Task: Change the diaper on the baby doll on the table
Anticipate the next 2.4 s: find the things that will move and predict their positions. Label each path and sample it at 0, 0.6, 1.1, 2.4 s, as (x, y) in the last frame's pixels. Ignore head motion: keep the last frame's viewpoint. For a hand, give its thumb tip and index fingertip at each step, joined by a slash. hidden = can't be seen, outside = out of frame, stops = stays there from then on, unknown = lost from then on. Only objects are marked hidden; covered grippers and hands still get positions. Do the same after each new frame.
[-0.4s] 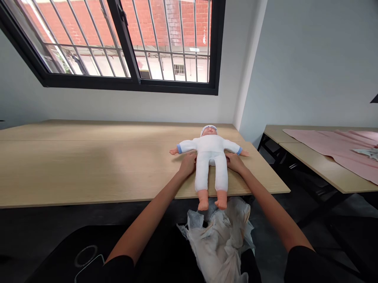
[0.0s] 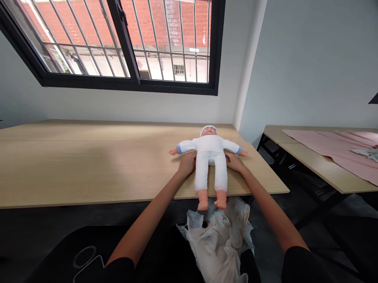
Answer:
right hand: (225, 160)/(225, 161) (224, 153)/(223, 154) (228, 150)/(228, 152) (218, 155)/(216, 152)

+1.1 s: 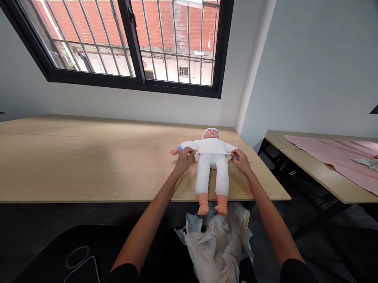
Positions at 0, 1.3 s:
left hand: (194, 152)/(194, 155) (209, 156)/(211, 154)
right hand: (230, 153)/(230, 156) (220, 158)/(218, 154)

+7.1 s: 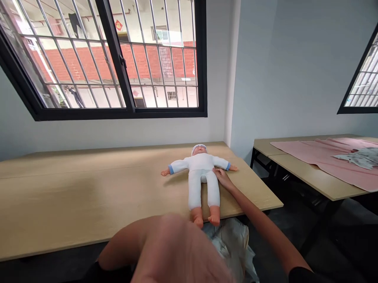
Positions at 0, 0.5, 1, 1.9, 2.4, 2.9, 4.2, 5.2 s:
right hand: (213, 169)/(212, 172) (218, 167)/(219, 171) (218, 169)/(218, 171) (218, 219)/(217, 203) (220, 219)/(219, 209) (221, 219)/(220, 212) (217, 225)/(215, 213) (220, 225)/(221, 220)

